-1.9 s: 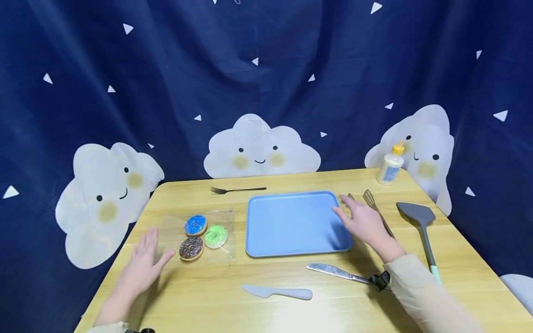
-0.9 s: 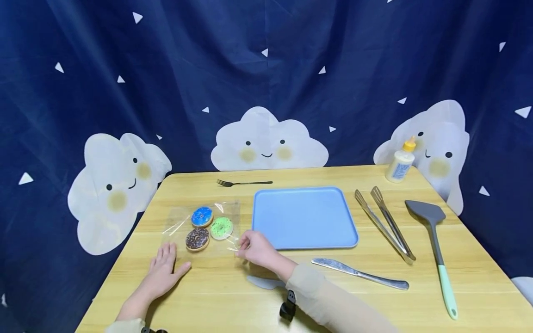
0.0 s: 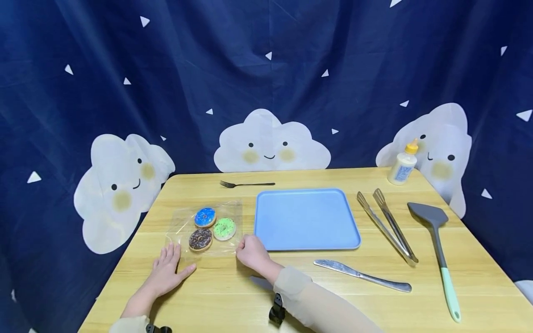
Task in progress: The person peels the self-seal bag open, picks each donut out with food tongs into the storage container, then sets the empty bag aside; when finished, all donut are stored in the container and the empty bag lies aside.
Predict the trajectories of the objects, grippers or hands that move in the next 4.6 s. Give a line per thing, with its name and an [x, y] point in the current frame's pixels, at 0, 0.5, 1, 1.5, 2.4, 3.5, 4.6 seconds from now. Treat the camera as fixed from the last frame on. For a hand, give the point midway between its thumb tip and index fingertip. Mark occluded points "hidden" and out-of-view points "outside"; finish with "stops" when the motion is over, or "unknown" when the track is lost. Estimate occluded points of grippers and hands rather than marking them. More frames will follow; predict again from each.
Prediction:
right hand: [240, 253] [250, 246] [244, 241] [234, 231] [251, 230] [237, 223] [244, 214]

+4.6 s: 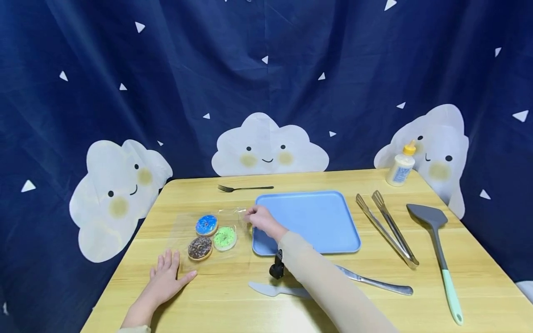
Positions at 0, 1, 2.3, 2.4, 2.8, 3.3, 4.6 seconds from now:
left hand: [183, 264] [183, 264] [182, 248] [185, 244] [195, 233] [202, 231] [205, 229]
right hand: [243, 218] [250, 218] [267, 210] [270, 210] [288, 213] [312, 214] [452, 260]

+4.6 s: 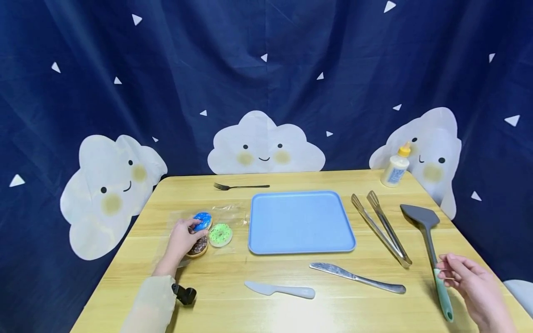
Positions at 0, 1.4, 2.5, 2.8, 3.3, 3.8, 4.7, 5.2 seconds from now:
metal food tongs: [381, 228] [381, 228] [381, 224] [383, 222] [384, 219] [382, 214] [368, 213] [343, 214]
left hand: [201, 228] [201, 230] [201, 230] [201, 236] [199, 236] [201, 241] [193, 239] [189, 235]
right hand: [445, 260] [396, 241] [390, 241] [392, 242] [393, 241] [392, 237] [380, 236] [356, 233]

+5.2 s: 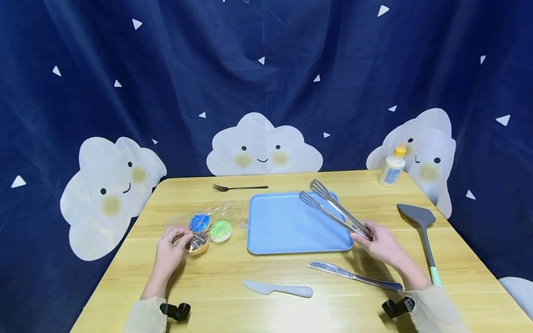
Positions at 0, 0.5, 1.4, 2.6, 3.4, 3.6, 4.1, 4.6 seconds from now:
metal food tongs: [341, 214] [299, 216] [274, 216] [263, 233] [253, 236] [256, 234] [272, 232] [308, 226]
green frosted donut: [221, 231] [221, 231] [221, 231] [221, 231] [216, 236] [218, 233] [232, 226] [267, 213]
right hand: [353, 232] [313, 228] [289, 223] [277, 235] [271, 239] [275, 238] [293, 237] [330, 234]

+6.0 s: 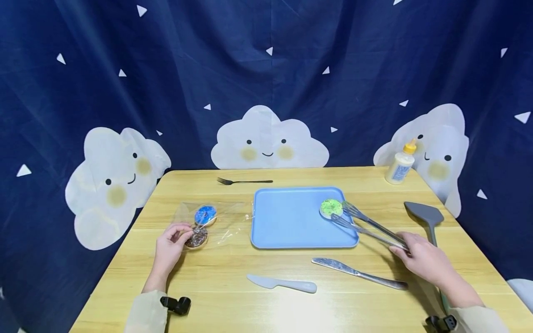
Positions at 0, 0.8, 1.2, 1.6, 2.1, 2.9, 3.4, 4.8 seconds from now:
metal food tongs: [373, 229] [377, 235] [377, 233] [378, 230] [348, 222] [280, 225] [268, 231] [244, 224]
right hand: [394, 243] [400, 248] [399, 250] [399, 249] [367, 236] [298, 232] [286, 235] [258, 229]

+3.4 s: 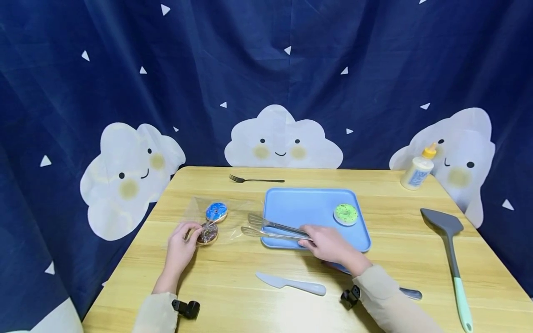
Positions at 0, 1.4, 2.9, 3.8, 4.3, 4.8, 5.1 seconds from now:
metal food tongs: [280, 231] [255, 223] [249, 219] [251, 220] [251, 220] [260, 221] [266, 221]
right hand: [298, 237] [270, 229] [262, 225] [264, 227] [264, 228] [275, 228] [283, 227]

